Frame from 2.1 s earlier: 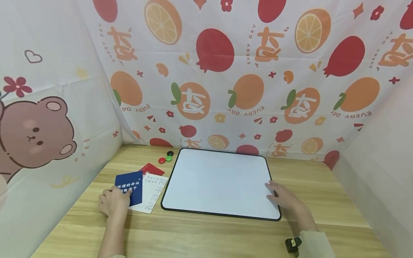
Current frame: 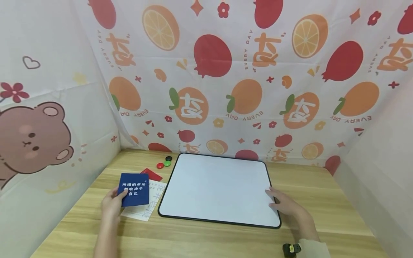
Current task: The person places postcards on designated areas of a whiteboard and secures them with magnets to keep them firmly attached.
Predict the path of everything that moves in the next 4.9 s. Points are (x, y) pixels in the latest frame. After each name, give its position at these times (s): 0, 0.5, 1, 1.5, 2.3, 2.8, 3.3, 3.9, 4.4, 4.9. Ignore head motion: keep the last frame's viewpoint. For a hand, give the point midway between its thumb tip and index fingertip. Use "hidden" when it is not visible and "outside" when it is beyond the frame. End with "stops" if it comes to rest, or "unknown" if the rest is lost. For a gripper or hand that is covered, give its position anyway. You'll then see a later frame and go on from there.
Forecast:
blue postcard: (134, 190) (143, 188) (161, 190) (171, 190) (179, 186) (182, 184) (186, 183) (187, 184) (189, 182) (192, 182)
left hand: (111, 188) (119, 186) (136, 189) (146, 189) (155, 187) (158, 184) (163, 183) (165, 183) (167, 182) (170, 181)

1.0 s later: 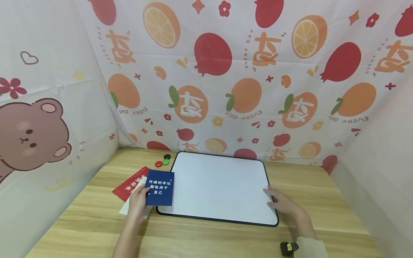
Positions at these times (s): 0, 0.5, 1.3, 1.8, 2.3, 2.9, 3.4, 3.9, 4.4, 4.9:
blue postcard: (159, 188) (170, 188) (178, 184) (181, 182) (185, 181) (186, 182) (188, 181) (190, 181) stops
left hand: (134, 187) (145, 187) (154, 185) (157, 183) (161, 182) (163, 182) (166, 180) (169, 180) stops

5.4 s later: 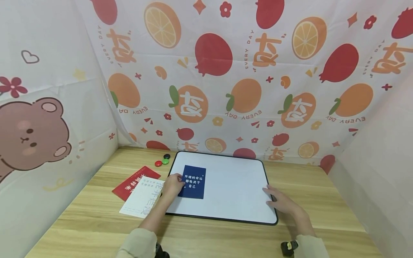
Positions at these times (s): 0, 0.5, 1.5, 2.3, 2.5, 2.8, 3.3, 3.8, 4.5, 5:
red round magnet: (158, 163) (158, 163) (158, 163) (159, 163) (159, 164) (160, 165) (160, 168) (161, 168) (167, 165) (173, 163)
left hand: (171, 182) (171, 182) (170, 180) (148, 165) (148, 165) (148, 166) (149, 168) (149, 169) (157, 165) (163, 163)

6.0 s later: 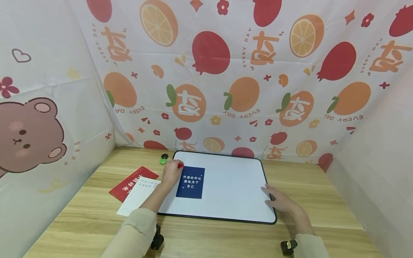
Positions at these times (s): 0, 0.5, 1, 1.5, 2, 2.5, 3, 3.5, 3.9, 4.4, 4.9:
left hand: (171, 167) (175, 170) (176, 171) (173, 169) (165, 167) (155, 171) (137, 182) (125, 195) (124, 195) (119, 192) (118, 193)

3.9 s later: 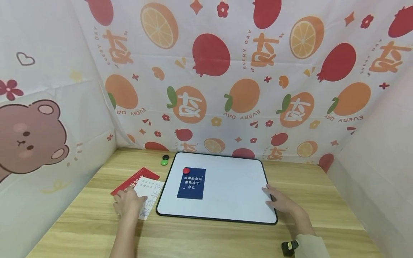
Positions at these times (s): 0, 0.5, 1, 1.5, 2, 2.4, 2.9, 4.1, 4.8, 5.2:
white postcard: (144, 196) (144, 198) (141, 199) (140, 192) (148, 188) (156, 185) (162, 185) (174, 185) (183, 188) (185, 188)
left hand: (125, 197) (120, 193) (119, 195) (118, 189) (127, 183) (133, 181) (141, 182) (154, 180) (163, 181) (164, 181)

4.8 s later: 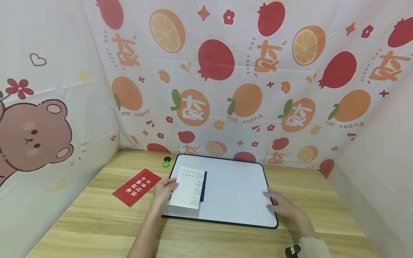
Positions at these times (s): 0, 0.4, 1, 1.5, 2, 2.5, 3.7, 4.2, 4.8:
white postcard: (187, 188) (189, 188) (194, 187) (199, 187) (198, 187) (201, 187) (209, 187) (212, 187) (215, 188)
left hand: (165, 182) (166, 182) (172, 183) (177, 182) (176, 182) (179, 182) (187, 181) (189, 181) (194, 180)

